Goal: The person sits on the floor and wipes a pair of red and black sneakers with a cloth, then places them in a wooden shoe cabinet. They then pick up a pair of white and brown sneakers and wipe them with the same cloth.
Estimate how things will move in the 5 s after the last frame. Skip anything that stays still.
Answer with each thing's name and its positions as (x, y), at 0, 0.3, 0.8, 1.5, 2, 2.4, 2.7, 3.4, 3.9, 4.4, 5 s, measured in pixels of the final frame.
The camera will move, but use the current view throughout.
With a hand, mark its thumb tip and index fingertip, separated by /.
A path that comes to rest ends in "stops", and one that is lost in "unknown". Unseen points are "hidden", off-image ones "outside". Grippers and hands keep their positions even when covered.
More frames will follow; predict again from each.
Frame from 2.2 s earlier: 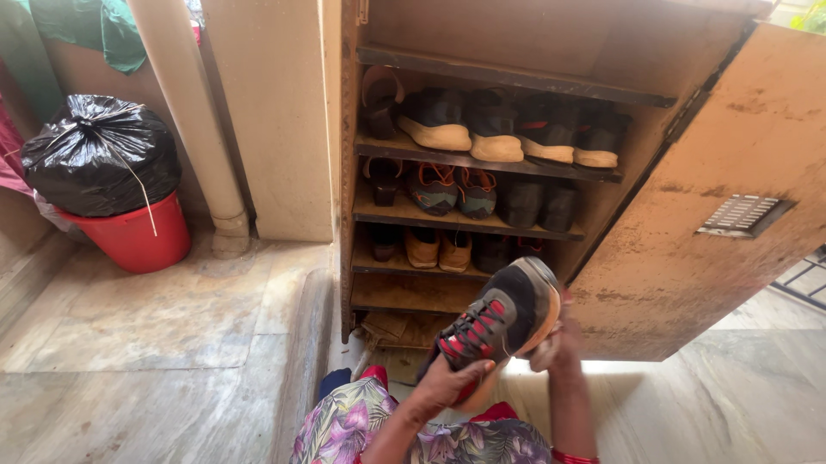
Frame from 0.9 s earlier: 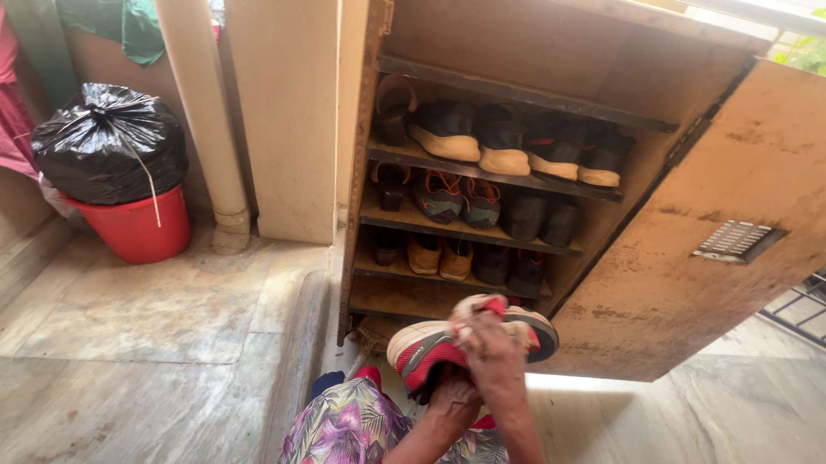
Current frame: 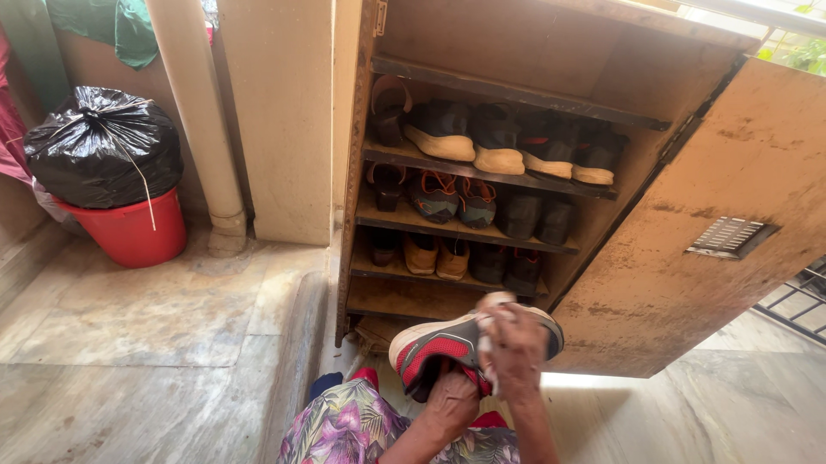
red and black sneaker: (467, 348) (475, 346) (481, 348) (441, 311) (442, 319) (443, 327) (450, 347) stops
white and red patterned cloth: (493, 329) (512, 328) (511, 351) (463, 390) (467, 391) (474, 390) (478, 399) stops
left hand: (473, 391)/(489, 377) (475, 393)/(489, 376) (487, 381)/(489, 374) (435, 321)/(455, 329) (446, 347)/(451, 350) (459, 354)/(465, 360) (462, 374)/(450, 374) (447, 350)/(438, 349) (451, 356)/(454, 351) (446, 384)/(445, 383) (442, 359)/(444, 356)
right hand: (488, 332)/(487, 312) (502, 333)/(513, 316) (510, 345)/(523, 340) (456, 373)/(464, 363) (454, 380)/(473, 368) (461, 378)/(476, 377) (472, 380)/(483, 377) (470, 378)/(475, 377) stops

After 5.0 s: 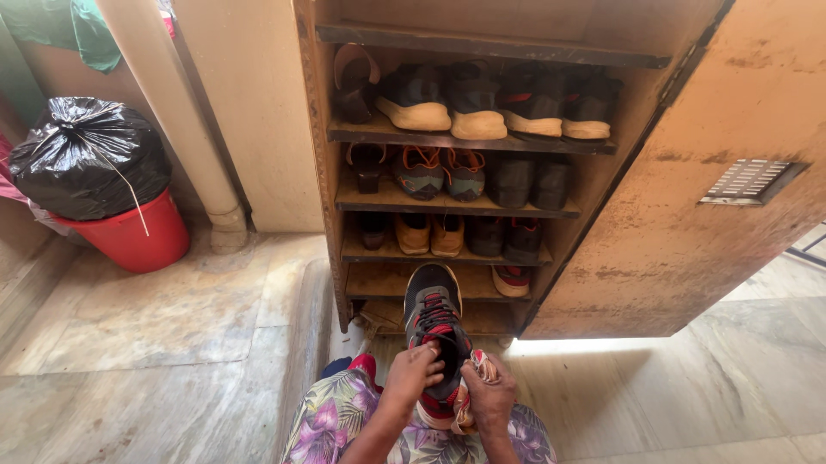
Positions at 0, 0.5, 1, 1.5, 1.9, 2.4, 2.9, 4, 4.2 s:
red and black sneaker: (435, 329) (424, 327) (439, 324) (447, 315) (435, 331) (431, 324) (429, 328) (442, 325) (442, 318)
white and red patterned cloth: (475, 380) (454, 381) (458, 387) (504, 311) (472, 287) (475, 271) (477, 335) (442, 293) (441, 319)
left hand: (431, 345)/(436, 339) (409, 324)/(424, 325) (410, 316)/(438, 320) (439, 325)/(453, 326) (422, 326)/(445, 318) (445, 334)/(443, 336) (443, 343)/(442, 344) (462, 344)/(458, 339) (443, 339)/(449, 325)
right hand: (466, 364)/(471, 361) (444, 372)/(452, 361) (448, 375)/(455, 364) (498, 301)/(511, 289) (449, 310)/(452, 292) (462, 292)/(463, 270) (472, 314)/(481, 310) (409, 328)/(407, 305) (389, 353)/(385, 339)

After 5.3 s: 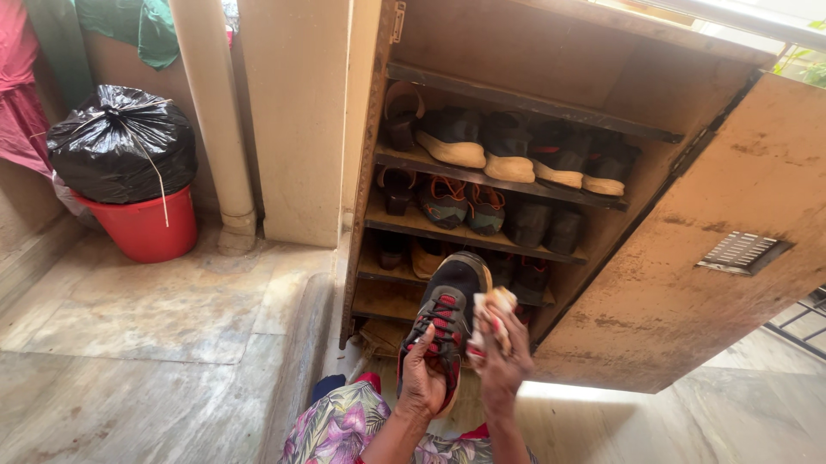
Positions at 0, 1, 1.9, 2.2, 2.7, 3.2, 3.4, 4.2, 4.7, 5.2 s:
red and black sneaker: (443, 322) (431, 300) (426, 312) (454, 344) (459, 361) (479, 359) (484, 362) (451, 345) (451, 350) (447, 328)
white and red patterned cloth: (493, 317) (452, 321) (477, 385) (485, 318) (431, 343) (437, 324) (437, 326) (522, 334) (517, 342) (496, 334)
left hand: (430, 327)/(437, 319) (412, 326)/(423, 317) (446, 328)/(441, 319) (486, 379)/(485, 369) (482, 377)/(482, 357) (490, 394)/(492, 365) (491, 405)/(494, 374) (468, 372)/(457, 376) (464, 364)/(464, 357) (433, 326)/(444, 321)
right hand: (483, 326)/(493, 308) (439, 337)/(450, 311) (474, 400)/(480, 379) (474, 345)/(475, 316) (407, 382)/(395, 367) (418, 362)/(410, 334) (428, 355)/(423, 329) (517, 351)/(522, 326) (492, 353)/(509, 333) (495, 340)/(502, 324)

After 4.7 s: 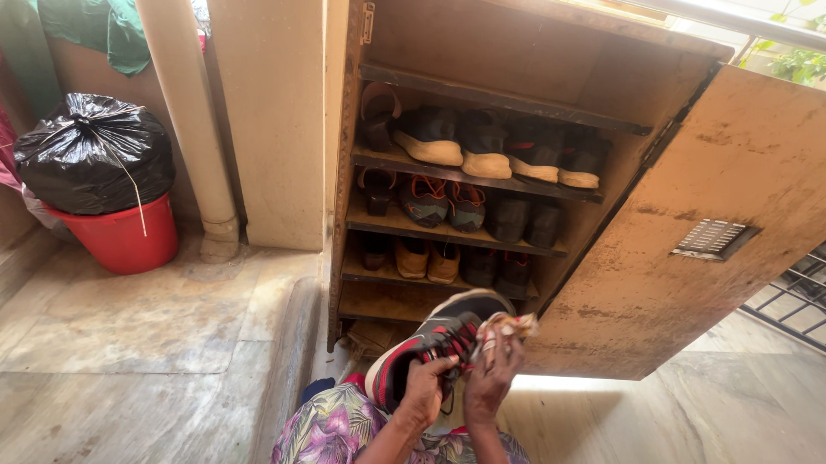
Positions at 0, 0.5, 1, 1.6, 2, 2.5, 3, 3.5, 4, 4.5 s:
red and black sneaker: (439, 345) (434, 324) (423, 331) (431, 335) (435, 334) (432, 342) (429, 328) (425, 317) (428, 329) (458, 310)
white and red patterned cloth: (503, 334) (482, 327) (460, 310) (472, 295) (439, 321) (443, 320) (486, 317) (448, 328) (455, 385) (472, 367)
left hand: (452, 358)/(453, 351) (420, 322)/(431, 317) (392, 323)/(427, 317) (407, 322)/(447, 318) (400, 331)/(442, 326) (398, 329)/(435, 319) (387, 322)/(430, 314) (386, 319)/(414, 311) (393, 319)/(414, 311) (425, 299)/(440, 313)
right hand: (479, 346)/(495, 325) (481, 333)/(488, 317) (439, 336)/(439, 315) (445, 315)/(454, 291) (440, 331)/(436, 321) (414, 326)/(421, 317) (484, 320)/(482, 316) (439, 345)/(441, 329) (441, 385)/(455, 369) (453, 379)/(479, 357)

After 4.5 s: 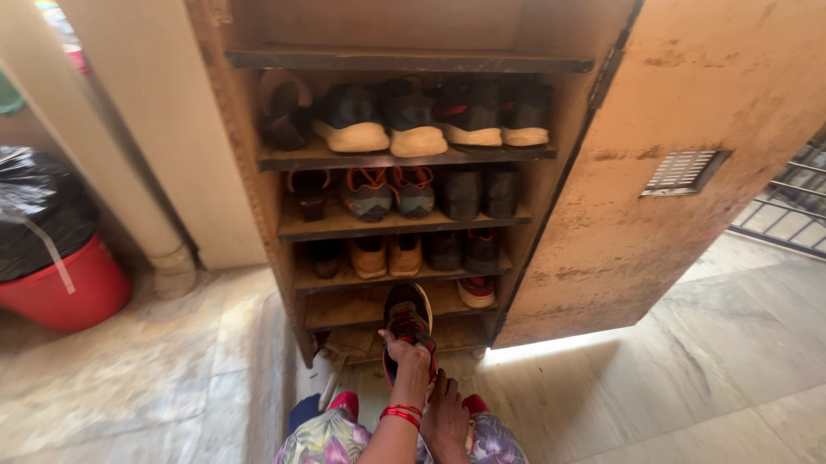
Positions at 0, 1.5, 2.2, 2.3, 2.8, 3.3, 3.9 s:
red and black sneaker: (408, 329) (432, 316) (432, 304) (430, 303) (459, 334) stops
white and red patterned cloth: (436, 384) (439, 352) (439, 340) (437, 339) (486, 371) outside hidden
left hand: (370, 321)/(394, 328) (436, 329)/(409, 314) (441, 295)/(422, 281) (437, 291)/(418, 280) (480, 333)/(462, 328) (546, 412)/(531, 392) outside
right hand: (417, 401)/(444, 370) (432, 353)/(454, 328) (431, 343)/(452, 309) (433, 339)/(449, 309) (477, 369)/(499, 336) (540, 407)/(544, 375) outside

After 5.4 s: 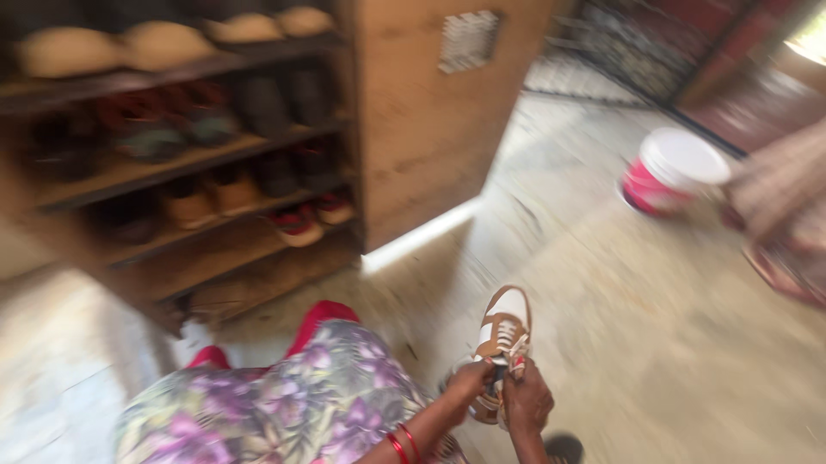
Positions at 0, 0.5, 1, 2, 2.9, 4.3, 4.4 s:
white and red patterned cloth: (518, 361) (434, 333) (355, 357) (320, 245) (230, 200) (222, 193) (248, 196)
white and brown sneaker: (501, 342) (399, 289) (330, 306) (268, 303) (181, 277) (201, 295) (205, 291)
left hand: (492, 356)/(498, 373) (417, 317)/(439, 316) (310, 324)/(337, 320) (267, 310)/(292, 304) (214, 280)/(238, 278) (270, 299)/(278, 297) (272, 297)/(280, 302)
right hand: (506, 369)/(519, 358) (425, 330)/(439, 322) (344, 360)/(354, 342) (284, 279)/(288, 244) (221, 234)/(216, 218) (203, 228)/(192, 219) (223, 205)/(219, 195)

